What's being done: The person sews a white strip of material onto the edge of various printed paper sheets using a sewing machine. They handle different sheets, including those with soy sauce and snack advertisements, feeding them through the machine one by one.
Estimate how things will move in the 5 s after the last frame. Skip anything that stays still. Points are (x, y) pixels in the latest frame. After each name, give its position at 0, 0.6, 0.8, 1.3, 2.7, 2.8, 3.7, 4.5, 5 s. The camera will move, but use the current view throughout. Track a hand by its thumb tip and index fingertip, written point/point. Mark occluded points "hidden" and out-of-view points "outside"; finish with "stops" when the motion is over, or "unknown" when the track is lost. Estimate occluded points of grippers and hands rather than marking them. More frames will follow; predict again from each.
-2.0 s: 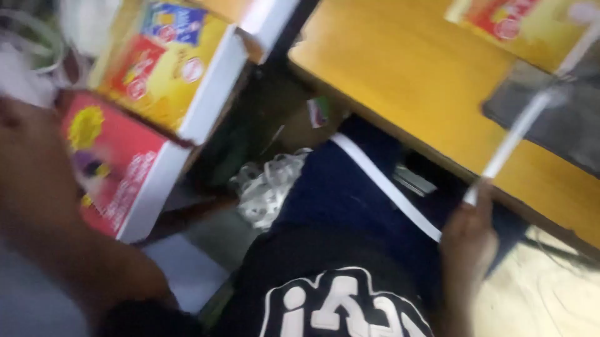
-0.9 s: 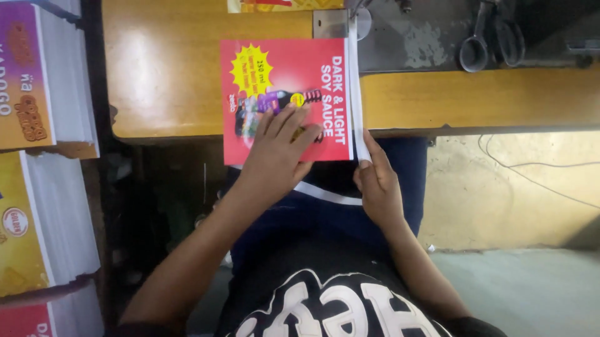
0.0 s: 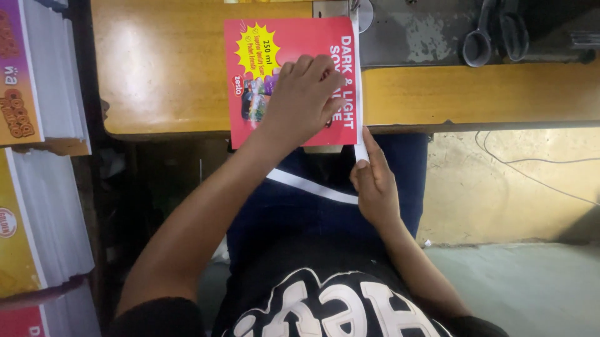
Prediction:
red soy sauce advertisement sheet: (291, 82) (292, 65) (293, 63) (297, 31) outside outside outside stops
white fabric strip: (360, 140) (357, 122) (357, 124) (357, 108) (353, 52) (353, 48) (355, 92) (354, 120) (357, 107)
left hand: (341, 98)/(336, 83) (366, 105)/(355, 69) (364, 110)/(355, 74) (361, 88)/(355, 57) (348, 36)/(345, 36) (344, 34)/(347, 27) (354, 65)/(361, 50) (362, 129)/(358, 109) (368, 122)/(361, 86)
right hand: (361, 160)/(364, 131) (360, 171)/(359, 134) (360, 169)/(360, 135) (361, 156)/(359, 120) (359, 74)/(356, 41) (359, 67)/(355, 36) (360, 126)/(358, 98) (355, 191)/(357, 157) (356, 184)/(356, 148)

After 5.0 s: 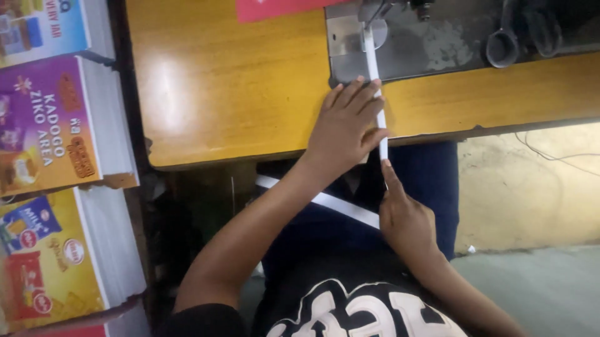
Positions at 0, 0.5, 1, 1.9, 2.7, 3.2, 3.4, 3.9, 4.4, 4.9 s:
white fabric strip: (382, 122) (379, 123) (379, 114) (377, 84) (381, 73) (387, 78) (380, 65) (391, 72) (397, 72) (405, 72)
black-handled scissors: (520, 33) (520, 33) (520, 33) (520, 33) (520, 33) (519, 35) (524, 40) (541, 49) (482, 48) (470, 14)
left hand: (394, 136)/(384, 101) (392, 131)/(383, 109) (385, 121)/(380, 101) (366, 100)/(379, 86) (366, 75)/(372, 61) outside outside outside outside outside
right hand: (387, 197)/(384, 162) (387, 186)/(384, 151) (385, 173)/(386, 139) (387, 128)/(381, 95) (385, 96)/(377, 68) (491, 42)/(513, 10) (507, 55)/(519, 21) (520, 39)/(510, 43) (439, 87)/(460, 53) (467, 52)/(446, 24)

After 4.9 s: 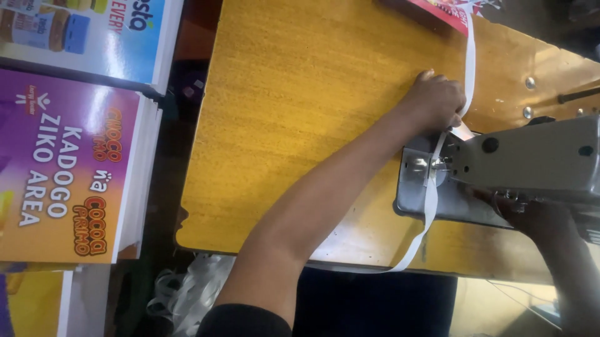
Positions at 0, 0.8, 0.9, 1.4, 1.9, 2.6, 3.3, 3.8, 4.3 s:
white fabric strip: (431, 198) (427, 203) (427, 203) (414, 207) (415, 263) (416, 219) (411, 229) (410, 232) (414, 219)
black-handled scissors: (487, 173) (476, 121) (474, 108) (535, 220) (544, 224) stops
left hand: (458, 123)/(456, 114) (499, 92)/(482, 65) (483, 70)/(457, 22) (440, 173)/(422, 172) outside (450, 250)/(454, 215) (442, 264)/(439, 234) (448, 273)/(437, 238) (451, 246)/(441, 218)
right hand: (484, 204)/(483, 184) (485, 184)/(523, 137) (513, 193)/(523, 199) (528, 256)/(544, 241) (451, 294)/(440, 255) (429, 292)/(442, 263) (427, 305)/(435, 272) (427, 309)/(429, 279) (435, 293)/(436, 264)

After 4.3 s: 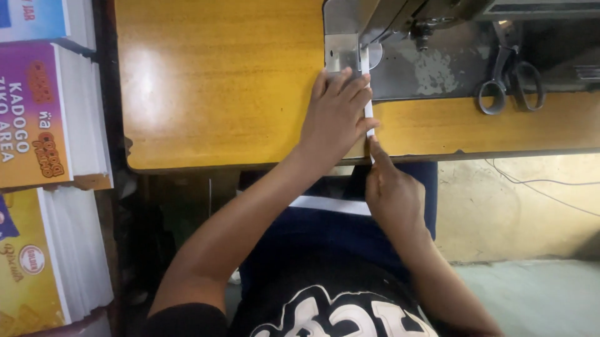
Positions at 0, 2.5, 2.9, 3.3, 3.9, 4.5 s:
white fabric strip: (369, 114) (378, 113) (370, 127) (370, 140) stops
red and white tomato paste advertisement sheet: hidden outside (296, 121) (306, 125) (307, 116) (304, 105)
left hand: (385, 120)/(372, 94) outside (357, 161)/(351, 160) (376, 180)/(369, 162) (357, 127)/(378, 111) (376, 145)/(372, 116)
right hand: (376, 171)/(372, 142) (375, 172)/(377, 144) (371, 178)/(370, 147) (378, 185)/(375, 148) (370, 192)/(371, 158) (372, 191)/(371, 156)

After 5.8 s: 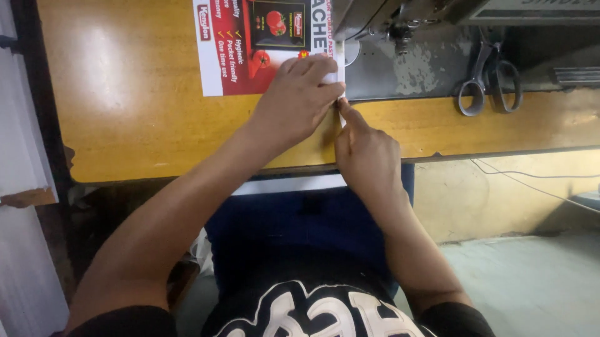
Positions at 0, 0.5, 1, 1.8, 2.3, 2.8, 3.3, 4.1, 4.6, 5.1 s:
white fabric strip: (341, 108) (340, 87) (342, 85) (346, 134) (346, 140) (344, 143) (347, 131) (353, 137) (353, 125) (353, 130)
red and white tomato paste advertisement sheet: (267, 39) (264, 27) (260, 22) outside stops
left hand: (331, 99)/(334, 94) (330, 72)/(338, 62) (332, 78)/(331, 70) (354, 109)/(348, 86) (354, 110)/(351, 80) (351, 123)/(344, 96) (349, 156)/(349, 129) (354, 164)/(355, 137) (361, 132)/(358, 99) (354, 160)/(351, 133)
right hand: (347, 128)/(344, 100) (345, 106)/(341, 76) (350, 95)/(338, 71) (356, 190)/(350, 157) (355, 189)/(351, 156) (350, 191)/(351, 162) (351, 202)/(351, 168) (348, 209)/(354, 168) (347, 210)/(349, 170) (352, 212)/(355, 170)

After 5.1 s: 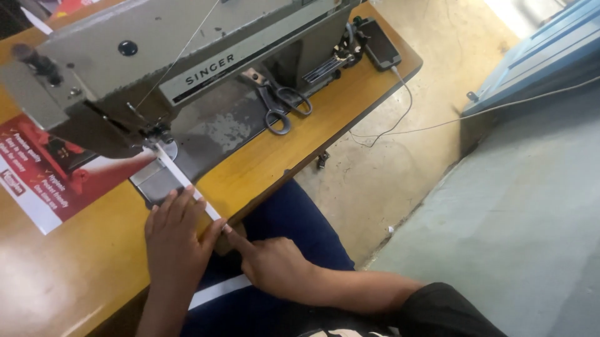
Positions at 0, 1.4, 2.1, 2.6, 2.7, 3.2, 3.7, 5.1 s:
white fabric strip: (202, 202) (199, 206) (196, 204) (199, 205) (197, 203) (194, 223) (211, 225) (205, 211)
blue and yellow Zesta jam advertisement sheet: hidden outside outside outside outside (112, 302) (111, 276) (107, 250)
left hand: (220, 222)/(203, 204) (218, 209)/(195, 194) outside outside outside (224, 250)/(218, 254) (219, 236)/(207, 224) (213, 208)/(188, 191)
right hand: (249, 261)/(226, 228) (238, 248)/(217, 225) (243, 248)/(221, 226) (243, 250)/(222, 227) (242, 248)/(221, 226) (232, 255)/(205, 233) (238, 254)/(218, 227) (241, 252)/(221, 228)

